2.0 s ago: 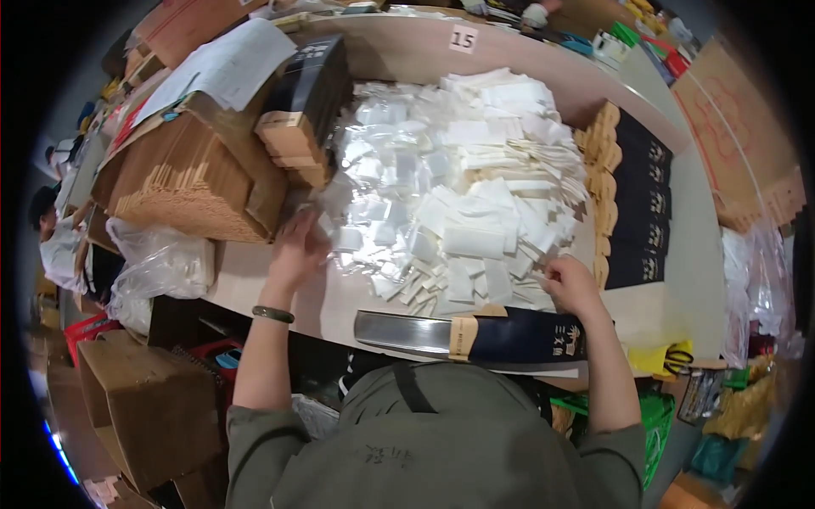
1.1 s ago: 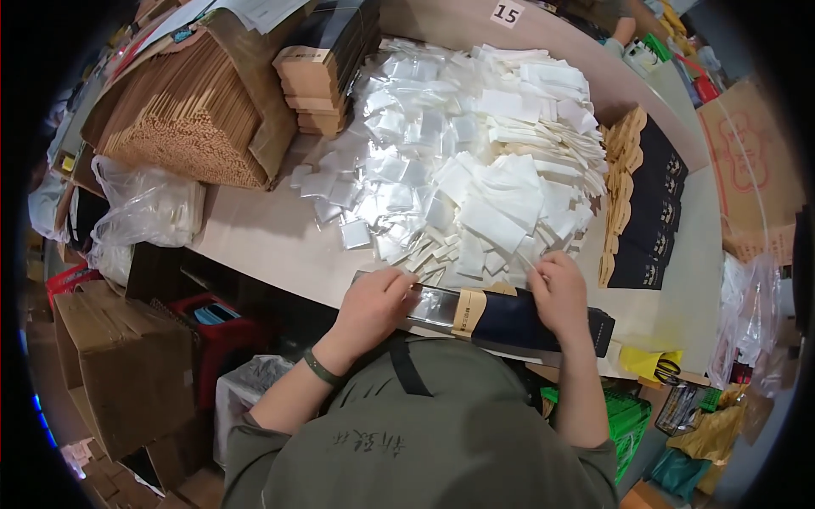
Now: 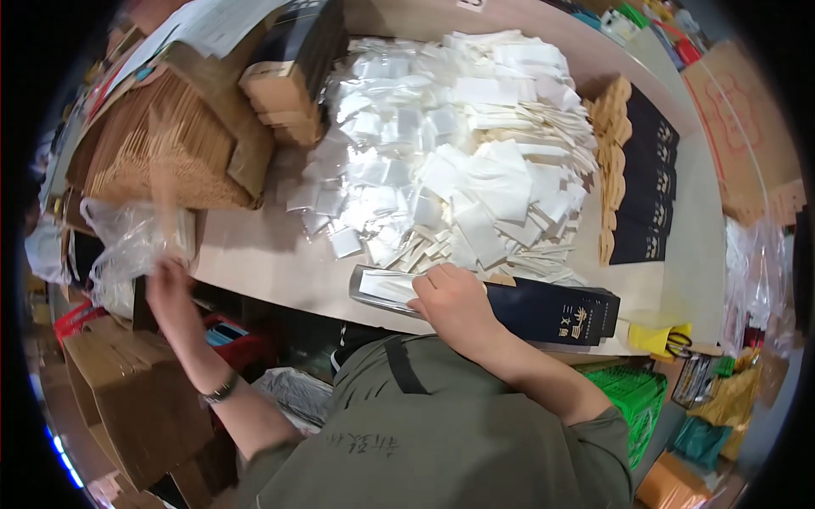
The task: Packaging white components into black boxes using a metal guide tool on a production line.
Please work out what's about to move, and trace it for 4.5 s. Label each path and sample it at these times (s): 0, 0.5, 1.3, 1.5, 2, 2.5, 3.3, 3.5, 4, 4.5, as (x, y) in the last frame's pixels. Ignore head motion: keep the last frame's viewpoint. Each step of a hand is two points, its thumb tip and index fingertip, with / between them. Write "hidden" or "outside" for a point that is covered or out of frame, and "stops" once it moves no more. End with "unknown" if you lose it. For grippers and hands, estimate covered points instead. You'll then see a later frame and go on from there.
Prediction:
metal guide tool: (386, 289) (399, 293) (421, 298) (448, 296) (476, 284) (440, 310) (418, 309) stops
black and tan paper sleeve: (535, 312) (531, 312) (553, 311) (586, 277) (635, 241) stops
black and tan paper sleeve: hidden hidden hidden (598, 312) (576, 310) (557, 310) (532, 319) stops
pair of wooden chopsticks: (163, 191) (399, 294) hidden hidden hidden hidden hidden hidden hidden hidden
left hand: (176, 256)/(183, 254) (351, 289)/(351, 282) (427, 315)/(427, 267) (404, 314)/(403, 282) (429, 340)/(433, 304) (408, 325)/(421, 279) (402, 298)/(405, 285) (302, 234)/(295, 218) (178, 107)/(179, 97) (111, 198)/(113, 191)
right hand: (413, 310)/(422, 297) (456, 328)/(466, 306) (462, 327)/(459, 305) (509, 288)/(519, 288) (486, 313)/(500, 296) (460, 300)/(466, 299) (482, 256)/(488, 254) (481, 262)/(488, 260) (481, 263)/(488, 260) (467, 262)/(471, 257)

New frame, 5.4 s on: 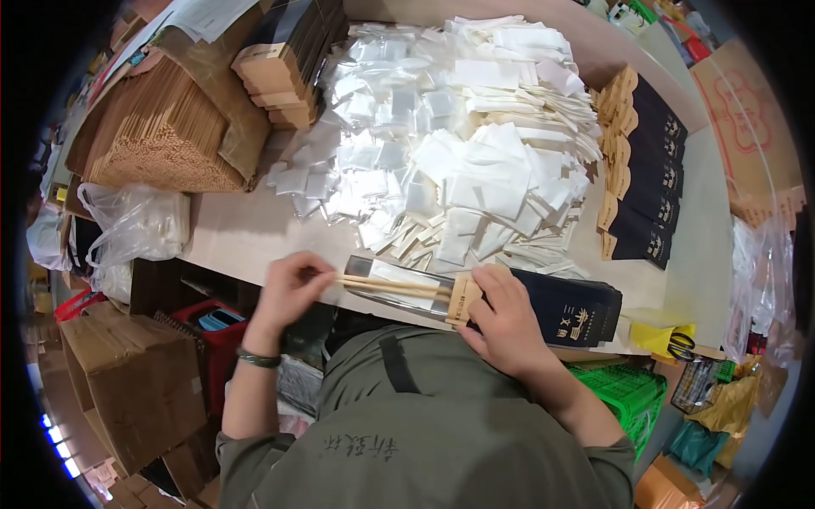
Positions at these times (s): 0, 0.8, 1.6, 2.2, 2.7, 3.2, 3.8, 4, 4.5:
metal guide tool: (397, 288) (427, 253) (426, 306) (378, 295) (378, 295) (378, 295) (383, 289) (394, 278) (403, 298)
black and tan paper sleeve: (537, 308) (621, 255) (641, 248) stops
black and tan paper sleeve: hidden (542, 302) (558, 301) (532, 314) (532, 314) (532, 314) (529, 305) (530, 314) (534, 310)
pair of wooden chopsticks: hidden hidden hidden hidden hidden hidden (372, 287) (404, 283) hidden
white napkin and toothpick packet: hidden hidden hidden (467, 239) (397, 266) (383, 296) (394, 284) (404, 273) hidden
left hand: (339, 278)/(334, 277) (391, 298)/(386, 273) (392, 322)/(403, 281) (341, 206)/(341, 193) (202, 140)/(191, 129) (155, 119)/(152, 110) (318, 280)/(320, 277) (379, 281)/(379, 272) (384, 302)/(385, 268)
right hand: (461, 330)/(472, 306) (516, 286)/(527, 276) (468, 298)/(475, 302) (489, 235)/(492, 231) (436, 275)/(441, 270) (402, 301)/(402, 281) (452, 330)/(463, 310) (445, 328)/(453, 305) (455, 321)/(449, 302)

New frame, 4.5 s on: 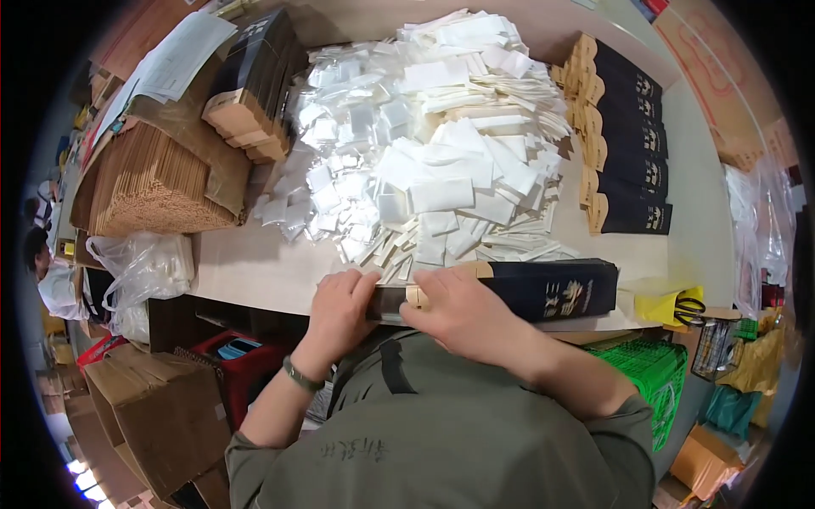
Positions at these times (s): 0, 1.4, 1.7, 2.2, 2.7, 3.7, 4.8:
metal guide tool: (387, 303) (366, 306) (366, 306) (366, 306) (366, 306) (379, 293) (412, 270)
black and tan paper sleeve: (516, 296) (626, 200) (626, 200) (626, 200) (626, 200) (626, 200) hidden
black and tan paper sleeve: hidden (513, 297) (513, 297) (513, 297) (513, 297) (510, 299) (626, 205)
small clear plastic packet: hidden hidden (282, 222) (374, 293) hidden hidden hidden
white napkin and toothpick packet: hidden hidden (477, 224) (378, 258) (370, 307) (393, 295) hidden
left hand: (375, 309)/(369, 277) (284, 231)/(276, 204) (289, 235)/(287, 218) (269, 226)/(248, 204) (144, 173)/(144, 162) (382, 292)/(380, 286) (383, 304)/(372, 275)
right hand: (443, 318)/(432, 301) (508, 248)/(513, 239) (496, 234)/(501, 229) (403, 257)/(405, 253) (379, 309)/(389, 300) (431, 324)/(426, 296) (458, 291)/(478, 294)

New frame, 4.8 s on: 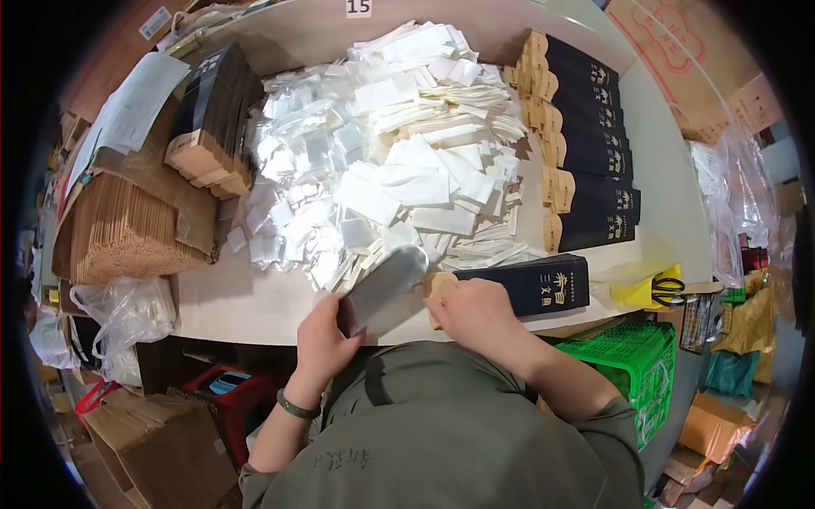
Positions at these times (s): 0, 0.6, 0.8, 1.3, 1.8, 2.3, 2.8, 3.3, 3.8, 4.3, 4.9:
metal guide tool: (382, 290) (351, 322) (351, 322) (351, 322) (351, 322) (351, 322) (350, 322) (322, 306) (375, 272) (383, 284) (356, 320)
black and tan paper sleeve: (516, 289) (478, 306) (478, 306) (478, 306) (478, 306) (478, 306) (484, 305) (490, 300) (596, 213) (590, 205) (590, 205)
black and tan paper sleeve: hidden hidden hidden hidden hidden hidden hidden hidden (499, 291) (511, 290) (456, 308)
pair of wooden chopsticks: hidden hidden hidden hidden hidden (108, 230) (359, 323) hidden hidden hidden hidden
small clear plastic packet: hidden hidden (337, 237) (354, 317) (350, 319) hidden hidden hidden hidden hidden hidden
white napkin and toothpick packet: hidden hidden hidden (442, 220) (345, 299) (350, 317) (340, 315) hidden hidden hidden hidden
left hand: (359, 326)/(345, 299) (355, 253)/(336, 235) (343, 238)/(331, 234) (352, 323)/(345, 298) (122, 200)/(117, 196) (116, 269)/(124, 270) (315, 328)/(314, 322) (386, 308)/(383, 290) (358, 330)/(344, 307) (368, 338)/(357, 306) (297, 279)/(280, 248)
right hand: (429, 305)/(450, 305) (490, 256)/(489, 244) (503, 250)/(511, 245) (456, 237)/(457, 230) (378, 300)/(383, 295) (382, 319)/(378, 303) (416, 346)/(413, 322) (412, 329)/(403, 307) (495, 250)/(505, 232) (435, 310)/(453, 304) (447, 262)/(448, 256)

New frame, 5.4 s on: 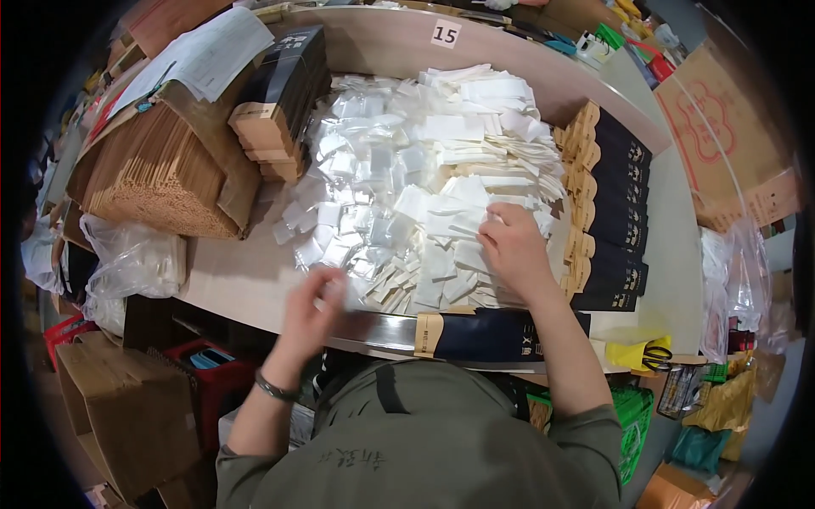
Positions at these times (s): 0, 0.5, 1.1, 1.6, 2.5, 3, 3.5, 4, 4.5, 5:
metal guide tool: (376, 330) (376, 330) (376, 330) (376, 330) (381, 315) (389, 333) (489, 374) (395, 317) (401, 327) (373, 326)
black and tan paper sleeve: (486, 337) (486, 337) (486, 337) (486, 337) (502, 336) (524, 330) (611, 261) stops
black and tan paper sleeve: hidden hidden hidden hidden hidden hidden (532, 330) (526, 329) (504, 334) (504, 334)
pair of wooden chopsticks: hidden hidden hidden (392, 274) (385, 315) hidden hidden hidden hidden hidden
small clear plastic packet: (339, 293) (342, 318) hidden hidden hidden hidden hidden hidden hidden hidden
white napkin and toothpick packet: (471, 223) (370, 286) (353, 321) (365, 324) (385, 307) hidden hidden hidden hidden hidden
left hand: (338, 294)/(339, 283) (236, 222)/(224, 202) (132, 158)/(136, 145) (331, 319)/(336, 323) (369, 315)/(362, 302) (378, 339)/(386, 302) (434, 393)/(449, 362) (367, 351)/(366, 311) (400, 331)/(402, 288) (353, 241)/(350, 234)
right hand: (483, 240)/(487, 236) (408, 302)/(410, 294) (402, 334)/(399, 331) (389, 331)/(388, 326) (429, 349)/(434, 331) (433, 344)/(429, 335) (458, 354)/(462, 325) (449, 327)/(461, 327) (445, 306)/(450, 302) (494, 275)/(500, 270)

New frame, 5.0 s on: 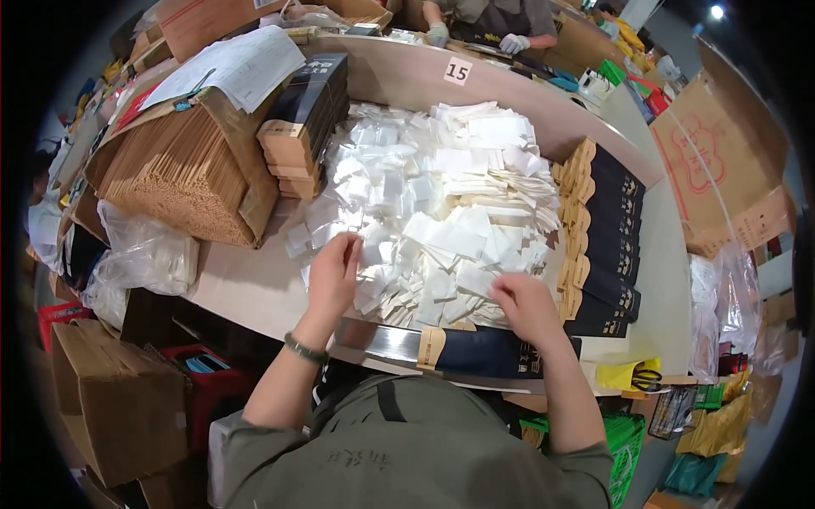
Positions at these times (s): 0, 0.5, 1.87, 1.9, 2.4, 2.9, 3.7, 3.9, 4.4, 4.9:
metal guide tool: (378, 342) (378, 342) (379, 333) (378, 331) (372, 319) (474, 335) (397, 348) (382, 339) stops
black and tan paper sleeve: (486, 352) (486, 352) (499, 351) (497, 352) (502, 351) (599, 298) stops
black and tan paper sleeve: hidden hidden hidden hidden hidden (553, 348) (504, 352) (492, 359) stops
small clear plastic packet: (360, 244) (378, 330) hidden hidden hidden hidden hidden hidden hidden hidden
small clear plastic packet: hidden hidden hidden hidden hidden hidden hidden (311, 272) (346, 311) (383, 337)
white napkin and toothpick packet: (478, 281) (402, 288) (387, 336) (386, 338) hidden hidden hidden hidden hidden hidden
left hand: (363, 258)/(360, 251) (239, 194)/(233, 181) (321, 326)/(321, 321) (340, 329)/(341, 323) (415, 360)/(410, 313) (419, 389)/(427, 360) (370, 363)/(382, 323) (320, 295)/(306, 260) (344, 311)/(340, 304) (358, 326)/(343, 297)
right hand: (492, 295)/(498, 291) (420, 309)/(423, 308) (433, 371)/(439, 352) (430, 371)/(436, 351) (429, 363)/(425, 334) (494, 361)/(500, 338) (429, 349)/(436, 348) (523, 323)/(532, 318) (537, 305)/(541, 298) (545, 281)/(546, 275)

